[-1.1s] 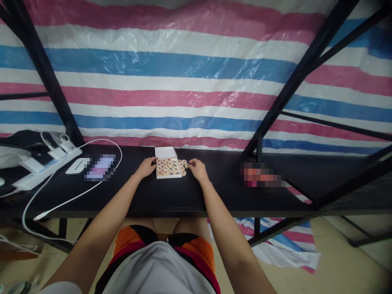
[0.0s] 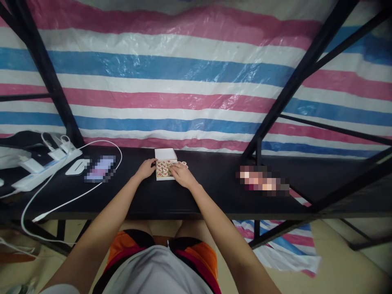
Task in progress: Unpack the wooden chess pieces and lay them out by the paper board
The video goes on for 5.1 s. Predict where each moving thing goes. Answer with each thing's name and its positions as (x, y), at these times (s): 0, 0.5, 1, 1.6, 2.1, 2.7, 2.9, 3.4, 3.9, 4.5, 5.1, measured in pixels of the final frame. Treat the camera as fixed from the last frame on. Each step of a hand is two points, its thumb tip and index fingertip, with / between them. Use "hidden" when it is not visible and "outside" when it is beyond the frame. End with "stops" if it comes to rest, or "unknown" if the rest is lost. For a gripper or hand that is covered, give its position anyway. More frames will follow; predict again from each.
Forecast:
round wooden chess piece: hidden (168, 167) (195, 166) (189, 171) (186, 170) hidden hidden hidden hidden hidden hidden
round wooden chess piece: hidden hidden hidden hidden hidden hidden hidden (164, 173) (193, 165) (192, 175) (187, 173)
right hand: (170, 170)/(166, 170) (168, 170)/(166, 172) (195, 166)/(193, 163) (192, 169)/(191, 169) (190, 167)/(188, 168) (163, 178)/(164, 176) (163, 177)/(163, 176) (163, 178)/(164, 178) (192, 164)/(192, 160) (195, 168)/(194, 170) (186, 166)/(185, 167)

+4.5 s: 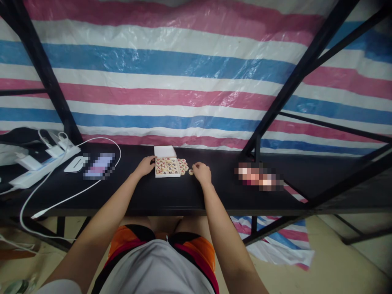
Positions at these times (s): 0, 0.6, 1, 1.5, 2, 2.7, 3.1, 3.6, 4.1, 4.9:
round wooden chess piece: hidden hidden hidden hidden (164, 170) (192, 167) (191, 167) (189, 167) hidden hidden
right hand: (194, 166)/(193, 167) (186, 164)/(184, 165) (164, 176)/(162, 170) (164, 175)/(163, 170) (162, 176)/(161, 172) (196, 169)/(190, 161) (197, 169)/(190, 162) (192, 169)/(185, 161) (182, 163)/(179, 160) (162, 170)/(162, 162)

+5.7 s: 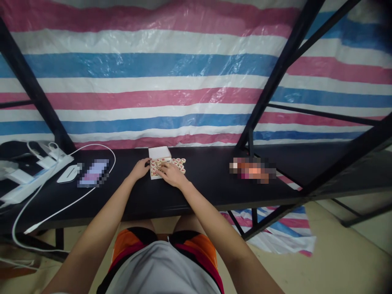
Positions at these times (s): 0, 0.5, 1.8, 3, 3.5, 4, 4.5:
round wooden chess piece: hidden hidden (162, 168) (185, 165) (184, 163) hidden hidden
left hand: (149, 165)/(152, 159) (149, 166)/(152, 159) (149, 163)/(150, 159) (156, 168)/(152, 171) (155, 167)/(152, 172) (155, 168)/(154, 173) (155, 165)/(156, 169)
right hand: (157, 172)/(157, 170) (155, 173)/(157, 170) (160, 171)/(160, 171) (186, 164)/(185, 160) (183, 161)/(182, 160) (156, 175)/(154, 173) (155, 175)/(154, 173)

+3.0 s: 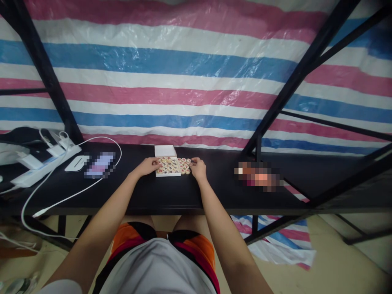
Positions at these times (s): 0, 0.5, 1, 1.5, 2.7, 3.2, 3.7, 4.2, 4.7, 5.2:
round wooden chess piece: hidden hidden hidden hidden (172, 164) (195, 166) (192, 166) (191, 166) hidden hidden
left hand: (162, 165)/(158, 168) (162, 164)/(158, 168) (162, 165)/(159, 170) (162, 163)/(162, 166) (165, 163)/(163, 168) (163, 163)/(163, 167) (162, 162)/(161, 167) (162, 163)/(163, 166) (158, 160)/(158, 154) (161, 162)/(161, 158)
right hand: (192, 164)/(191, 160) (190, 161)/(189, 160) (162, 173)/(160, 170) (162, 172)/(161, 170) (174, 165)/(169, 162) (196, 164)/(197, 162) (196, 164)/(194, 164) (196, 165)/(192, 163) (188, 162)/(186, 161) (161, 176)/(159, 171)

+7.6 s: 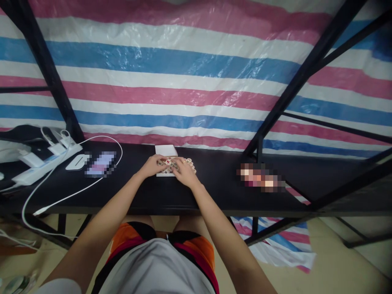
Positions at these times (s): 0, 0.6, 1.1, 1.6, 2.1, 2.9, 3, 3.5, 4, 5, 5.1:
round wooden chess piece: (172, 165) (194, 165) (194, 171) (194, 171) hidden hidden hidden hidden hidden hidden hidden
left hand: (168, 166)/(168, 161) (160, 160)/(161, 159) stops
right hand: (175, 167)/(171, 160) (194, 162)/(196, 159) (198, 163)/(197, 164) (201, 167)/(193, 159) (190, 160)/(185, 158) (184, 162)/(180, 161) (183, 162)/(180, 163) (183, 161)/(181, 159) (181, 165)/(181, 160) (197, 168)/(196, 157) (197, 169)/(195, 158)

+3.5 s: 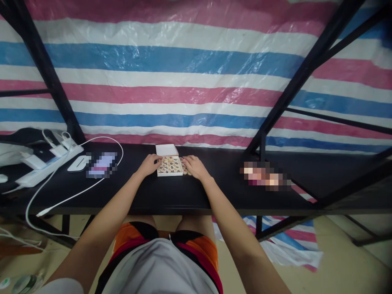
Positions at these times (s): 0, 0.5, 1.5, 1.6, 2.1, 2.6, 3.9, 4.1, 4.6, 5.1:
round wooden chess piece: hidden hidden hidden hidden hidden (175, 167) (198, 165) (198, 165) (197, 164) hidden
left hand: (162, 161)/(164, 159) (162, 161)/(164, 160) (162, 162)/(163, 161) (162, 162)/(163, 161) (167, 162)/(167, 158) (176, 169)/(174, 167) (169, 163)/(171, 161) (169, 163)/(170, 160) (168, 163)/(169, 164) (173, 165)/(176, 163)
right hand: (184, 160)/(182, 158) (182, 164)/(182, 159) (199, 167)/(197, 156) (198, 168)/(196, 157) (197, 166)/(196, 155) (176, 171)/(173, 167) (198, 166)/(198, 165) (198, 166)/(197, 165) (198, 163)/(198, 164) (185, 165)/(182, 160)

